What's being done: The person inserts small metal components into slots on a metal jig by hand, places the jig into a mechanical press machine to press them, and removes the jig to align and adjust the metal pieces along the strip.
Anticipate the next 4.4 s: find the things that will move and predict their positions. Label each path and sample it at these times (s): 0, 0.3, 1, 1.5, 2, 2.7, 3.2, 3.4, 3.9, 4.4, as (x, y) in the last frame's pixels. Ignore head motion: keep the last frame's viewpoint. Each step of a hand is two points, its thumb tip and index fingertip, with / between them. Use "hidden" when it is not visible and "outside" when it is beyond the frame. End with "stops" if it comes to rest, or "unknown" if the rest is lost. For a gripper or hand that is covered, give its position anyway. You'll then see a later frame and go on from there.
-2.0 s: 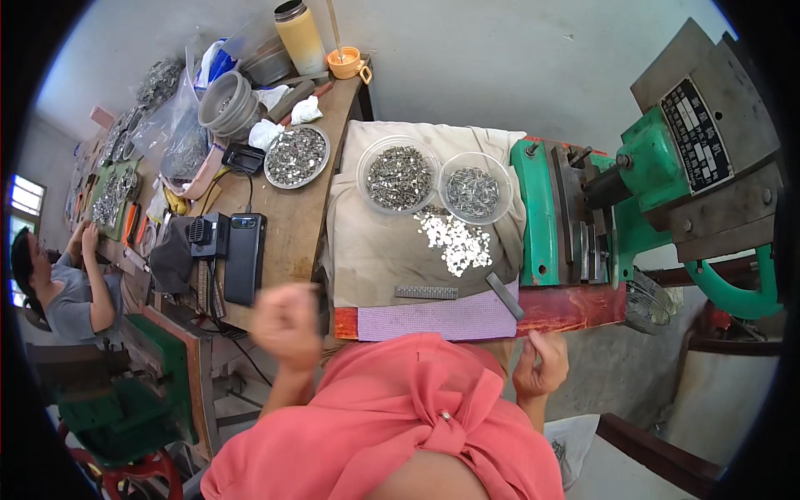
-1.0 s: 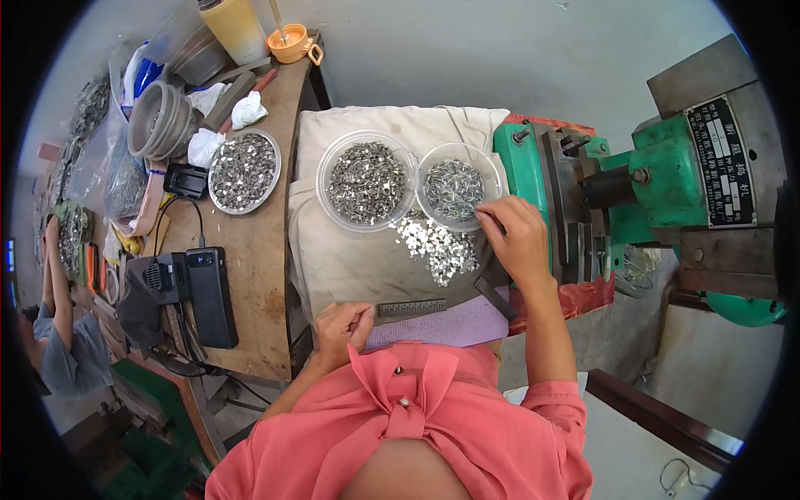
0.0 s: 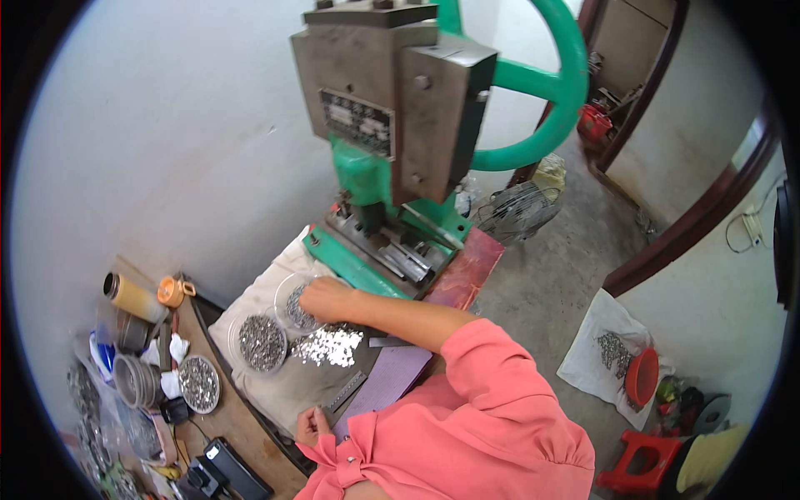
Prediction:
bunch of small metal pins: (302, 302) (302, 299) (296, 295) (296, 293) (296, 295) (294, 297) (295, 303) (300, 310) (345, 348) (334, 379)
left hand: (314, 409)/(315, 410) (291, 397)/(293, 399) (296, 310)/(288, 292) (296, 301)/(295, 295) (292, 297)/(291, 296) (294, 303)/(294, 303) (295, 306)/(294, 303) (292, 324)/(293, 315) (324, 408)/(319, 398) (359, 405)/(344, 394)
right hand: (318, 311)/(318, 309) (315, 309)/(315, 305) (298, 299)/(296, 300) (298, 291)/(297, 296) (297, 293)/(296, 300) (295, 297)/(295, 302) (298, 301)/(301, 302) (301, 304)/(304, 308) (347, 338)/(346, 339) (342, 376)/(341, 373)

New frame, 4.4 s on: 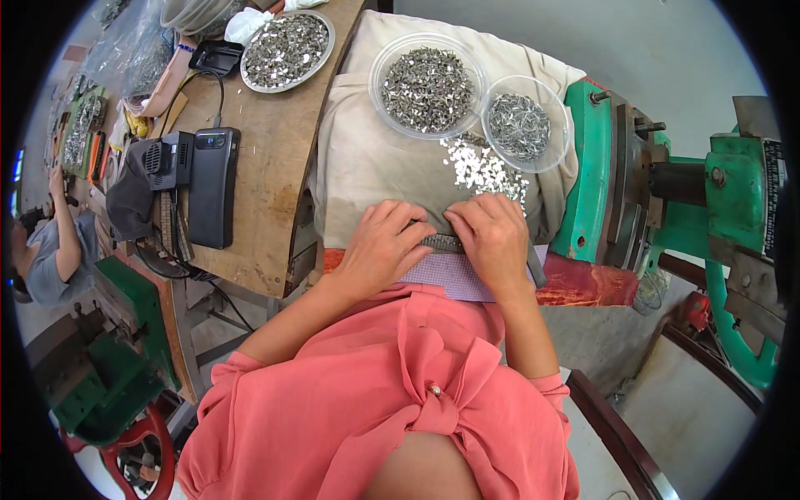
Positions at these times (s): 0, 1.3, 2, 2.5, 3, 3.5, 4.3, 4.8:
slotted metal jig strip: (440, 242) (411, 241) (411, 240) (410, 240) (409, 240) (411, 241) (419, 242) (420, 242)
bunch of small metal pins: (449, 216) (403, 230) (402, 233) (404, 235) (410, 235) (418, 236) (425, 238) (432, 239)
left hand: (424, 254)/(429, 231) (398, 254)/(391, 236) stops
right hand: (451, 217)/(457, 215) (408, 231)/(415, 227) (406, 236)/(413, 229) (412, 238)/(417, 231) (417, 239)/(424, 232) (423, 238)/(429, 230) (430, 241)/(437, 232) (436, 243)/(441, 236)

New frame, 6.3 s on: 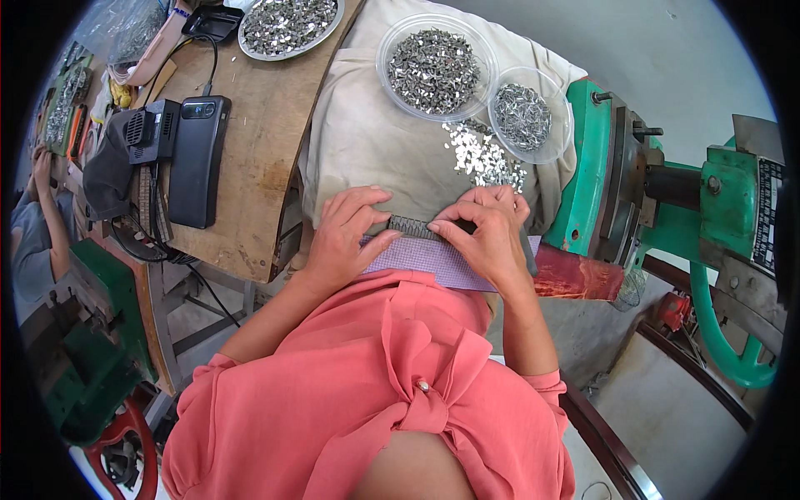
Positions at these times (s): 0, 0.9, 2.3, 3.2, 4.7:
bunch of small metal pins: (430, 226) (441, 227) (454, 228) (467, 213) (436, 230)
right hand: (436, 231)/(443, 223) (445, 228)/(450, 222) (457, 231)/(467, 228) (472, 223)/(475, 216) (444, 233)/(448, 227)

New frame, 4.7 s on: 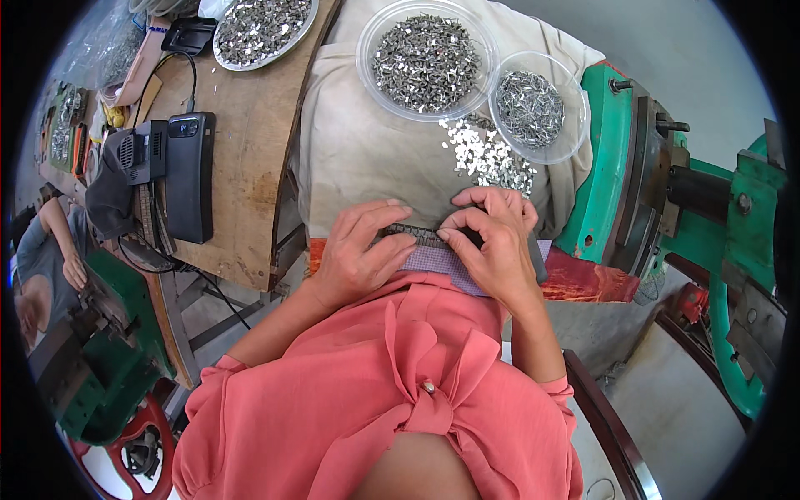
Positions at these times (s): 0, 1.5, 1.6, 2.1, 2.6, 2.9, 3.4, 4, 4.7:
flat dark metal bar: (538, 259) (538, 259) (538, 259) (538, 259) (543, 262) (542, 263) (541, 262) (539, 258) (505, 254)
left hand: (406, 248)/(406, 240) (375, 245)/(375, 222) (375, 246)/(376, 224) (389, 249)/(388, 231) stops
right hand: (447, 236)/(451, 230) (472, 264)/(485, 251) (466, 262)/(479, 243) (469, 263)/(481, 247) (516, 268)/(534, 257) (523, 271)/(542, 258) (526, 269)/(543, 255) (530, 275)/(544, 260) (508, 259)/(520, 243)

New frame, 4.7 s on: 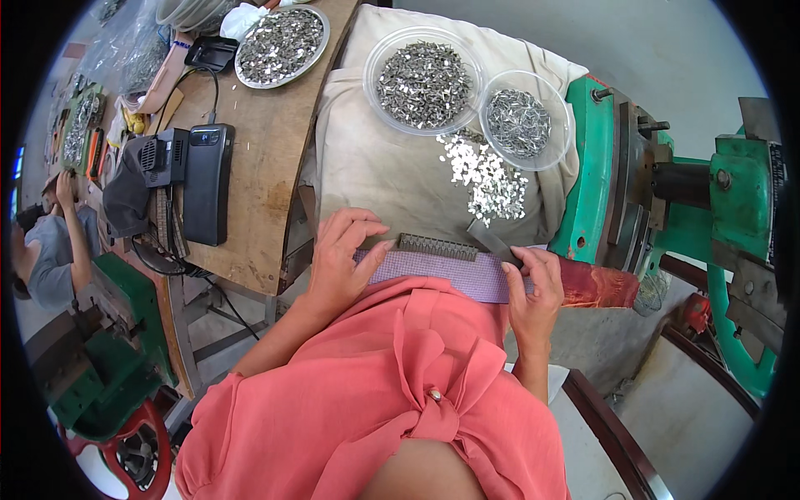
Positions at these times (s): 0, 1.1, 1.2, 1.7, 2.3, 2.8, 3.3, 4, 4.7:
slotted metal jig strip: (438, 247) (432, 242) (433, 242) (431, 259) (560, 278) (620, 275) (611, 276) (618, 242) (620, 239)
flat dark metal bar: (495, 244) (432, 249) (436, 249) (432, 256) (564, 275) (624, 275) (614, 276) (620, 240) (622, 237)
left hand: (385, 250)/(381, 232) (398, 248)/(389, 245) (397, 248)/(388, 245) (394, 258)/(391, 241) (524, 256)/(541, 246) (628, 244)/(630, 238) (604, 267)/(607, 256) (598, 251)/(621, 242) (586, 267)/(621, 196)
right hand: (506, 267)/(516, 250) (459, 266)/(463, 245) (462, 266)/(470, 244) (463, 273)/(473, 258) (563, 297)/(580, 290) (603, 295)/(619, 297) (592, 283)/(608, 282) (634, 237)/(628, 231) (681, 315)/(693, 312)

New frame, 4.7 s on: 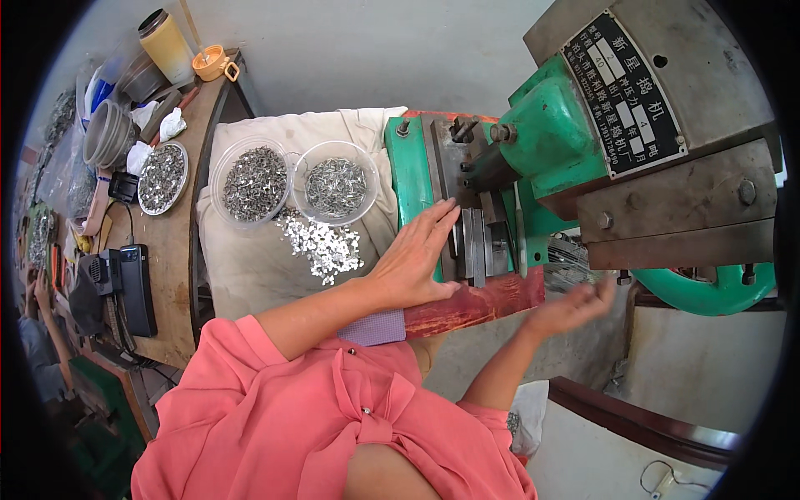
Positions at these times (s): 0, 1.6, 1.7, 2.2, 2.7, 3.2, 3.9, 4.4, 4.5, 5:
slotted metal jig strip: (474, 246) (471, 191) (470, 191) (474, 193) (471, 229) (465, 238) (468, 241) (468, 242) (471, 247) (446, 335)
flat dark metal bar: (475, 244) (472, 190) (471, 190) (475, 191) (474, 226) (467, 236) (470, 239) (470, 240) (473, 245) (448, 333)
green press handwheel: (710, 275) (711, 296) (710, 294) (717, 294) (725, 244) (719, 241) (721, 247) stops
steel sliding die holder: (475, 242) (477, 190) (475, 190) (480, 193) (478, 222) (473, 235) stops
left hand: (452, 286)/(455, 208) (467, 220)/(464, 158) (467, 220)/(464, 157) (471, 220)/(467, 157) (458, 259)/(456, 194) (448, 270)/(451, 203) (445, 268)/(459, 197) (432, 269)/(438, 196) (424, 269)/(430, 213) (414, 320)/(437, 277)
right hand: (589, 286)/(607, 276) (768, 269)/(766, 259) (760, 276)/(757, 267) (712, 289)/(709, 284) (751, 272)/(743, 271) (660, 278)/(682, 302) (490, 227)/(487, 231) (458, 276)/(477, 280) (458, 281)/(474, 286) (445, 361)/(456, 354)

